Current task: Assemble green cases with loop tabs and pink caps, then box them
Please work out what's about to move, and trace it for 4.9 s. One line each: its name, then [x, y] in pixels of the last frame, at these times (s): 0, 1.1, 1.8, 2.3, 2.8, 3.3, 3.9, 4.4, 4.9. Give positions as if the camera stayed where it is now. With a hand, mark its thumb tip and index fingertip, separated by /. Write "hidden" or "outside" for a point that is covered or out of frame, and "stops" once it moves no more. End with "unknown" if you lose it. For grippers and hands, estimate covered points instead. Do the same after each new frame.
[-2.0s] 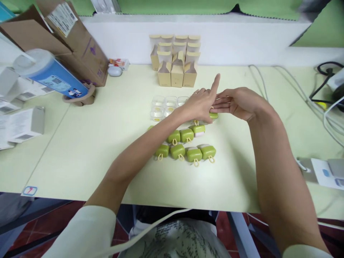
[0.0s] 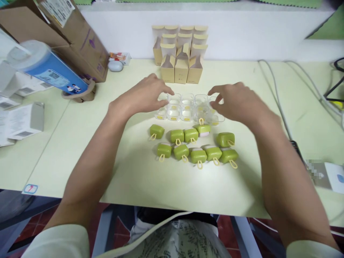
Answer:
green case with loop tab: [156, 131] [156, 131] [156, 131] [156, 131] [156, 131] [156, 131] [156, 131] [157, 131] [186, 137]
left hand: [169, 102]/[174, 97] [188, 103]/[199, 91] [164, 106]/[164, 102] [168, 106]/[168, 93] [163, 104]/[168, 74] [148, 174]/[163, 175] [145, 135]/[161, 134] [154, 137]/[164, 132] [175, 138]/[182, 123]
right hand: [214, 104]/[208, 99] [203, 104]/[199, 108] [218, 106]/[214, 110] [222, 101]/[215, 99] [236, 98]/[234, 90] [246, 168]/[229, 156] [169, 209]/[155, 200] [203, 149]/[192, 149] [182, 144]/[182, 129]

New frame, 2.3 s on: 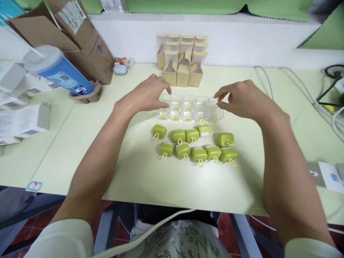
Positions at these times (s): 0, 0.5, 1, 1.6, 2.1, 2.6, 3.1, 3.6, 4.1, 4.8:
green case with loop tab: [159, 131] [159, 131] [159, 131] [159, 131] [160, 131] [188, 134] [202, 132] [188, 137] [181, 138] [179, 137]
pink cap: hidden hidden hidden hidden hidden [195, 139] [211, 138] [197, 136] [189, 140] [189, 139]
left hand: [170, 107]/[171, 95] [166, 105]/[172, 77] [152, 169]/[167, 170] [148, 134]/[164, 133] [156, 137]/[166, 132] [178, 135]/[184, 122] [161, 107]/[159, 98] [187, 156]/[192, 132] [187, 150]/[186, 146] [183, 144]/[189, 132]
right hand: [221, 103]/[214, 101] [234, 100]/[232, 93] [244, 164]/[228, 152] [172, 205]/[158, 196] [204, 146]/[194, 147] [185, 142]/[186, 127] [196, 137]/[204, 123] [183, 143]/[189, 129] [183, 150]/[183, 132] [187, 145]/[185, 133]

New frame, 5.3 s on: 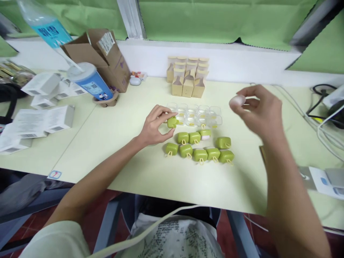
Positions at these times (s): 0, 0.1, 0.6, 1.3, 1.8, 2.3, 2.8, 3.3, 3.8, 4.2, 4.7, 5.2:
green case with loop tab: [172, 122] [170, 122] [164, 122] [165, 122] [165, 118] [165, 132] [167, 129] [168, 129] [168, 130] [168, 130] [169, 130] hidden
green case with loop tab: [183, 138] [183, 138] [183, 138] [183, 138] [183, 138] [183, 138] [181, 137] [179, 137] [178, 143] [179, 140] [179, 135] [179, 128]
green case with loop tab: [185, 150] [185, 150] [185, 150] [185, 150] [185, 150] [185, 150] [185, 150] [184, 152] [184, 158] [188, 165] stops
pink cap: [236, 102] [238, 99] [227, 113] [226, 114] [223, 113] stops
left hand: [172, 126]/[178, 114] [171, 128]/[176, 114] [167, 125]/[170, 113] [168, 126]/[170, 115] [169, 125]/[165, 112] [168, 136]/[172, 128] [169, 131]/[175, 125] [168, 130]/[174, 130] [164, 126]/[169, 127] [165, 127]/[170, 128] [166, 128]/[171, 129] [173, 136]/[176, 119]
right hand: [229, 105]/[233, 96] [232, 105]/[233, 99] [222, 118]/[225, 111] [223, 117]/[221, 112] [234, 99]/[234, 86] [191, 132]/[185, 130] [186, 133]/[179, 130] [182, 136]/[177, 136] [176, 146]/[175, 145] [179, 148]/[179, 144] [184, 150]/[176, 147] [179, 133]/[175, 122]

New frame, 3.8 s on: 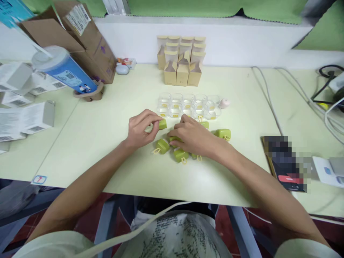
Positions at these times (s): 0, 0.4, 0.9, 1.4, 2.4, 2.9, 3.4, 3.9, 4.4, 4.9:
green case with loop tab: [174, 139] [174, 136] [173, 130] [173, 122] stops
green case with loop tab: [181, 155] [185, 163] stops
pink cap: hidden hidden hidden [166, 119] [163, 126] [138, 108] [149, 115] [157, 116] [251, 93] [233, 101]
left hand: [157, 120]/[162, 122] [158, 122]/[163, 123] [159, 123]/[164, 124] [167, 132]/[167, 112] [165, 127]/[166, 123] [132, 100]/[142, 104] [146, 108]/[152, 114] [160, 122]/[155, 108] [154, 112]/[153, 119] [155, 114]/[155, 120]
right hand: [171, 142]/[171, 141] [174, 144]/[174, 139] [180, 146]/[172, 143] [172, 129]/[168, 116] [169, 121]/[166, 122] [171, 122]/[167, 115] [179, 124]/[174, 125] [161, 122]/[158, 110] [254, 88]/[247, 89] [225, 106]/[220, 100]

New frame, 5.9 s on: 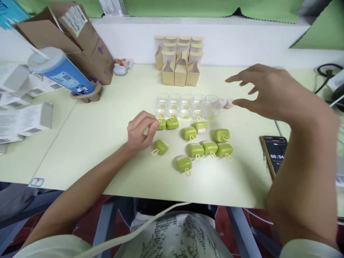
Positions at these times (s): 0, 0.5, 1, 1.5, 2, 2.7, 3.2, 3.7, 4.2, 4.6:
green case with loop tab: [190, 133] [190, 133] [185, 132] [167, 116] [164, 133] [162, 121] [165, 122] [164, 122] [170, 125] [172, 126]
pink cap: hidden hidden hidden [175, 115] [173, 130] [252, 76] [240, 102] stops
left hand: [156, 123]/[158, 127] [160, 129]/[163, 130] [162, 127]/[165, 128] [168, 135]/[165, 114] [171, 139]/[168, 133] [167, 131]/[156, 113] [167, 132]/[161, 116] [166, 131]/[161, 116] [171, 136]/[157, 117] [164, 129]/[166, 125]
right hand: [228, 101]/[222, 83] [191, 128]/[186, 127] [193, 133]/[186, 132] [164, 120]/[161, 113] [167, 135]/[166, 133] [243, 76]/[243, 69] [239, 103]/[234, 99] [240, 104]/[234, 99] [167, 136]/[160, 124] [172, 118]/[173, 120]

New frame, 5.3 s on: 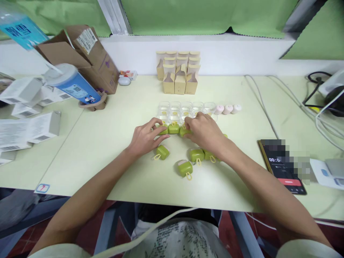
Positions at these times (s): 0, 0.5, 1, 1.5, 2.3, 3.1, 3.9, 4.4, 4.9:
green case with loop tab: hidden hidden [198, 133] [167, 129] [161, 143] [162, 142] [160, 136] [157, 129] [159, 130]
pink cap: hidden hidden hidden [175, 128] [166, 143] [168, 142] [167, 134] [216, 94] [226, 115]
left hand: [170, 135]/[165, 129] [168, 133]/[167, 128] [162, 128]/[166, 124] [169, 136]/[169, 124] [169, 144]/[164, 144] [166, 144]/[164, 144] [168, 144]/[161, 128] [167, 135]/[159, 120] [165, 134]/[164, 125]
right hand: [189, 134]/[188, 130] [193, 128]/[191, 128] [204, 137]/[201, 128] [165, 133]/[169, 124] [171, 139]/[166, 141] [174, 137]/[168, 139] [169, 138]/[163, 129] [212, 94]/[205, 83] [224, 118]/[224, 114]

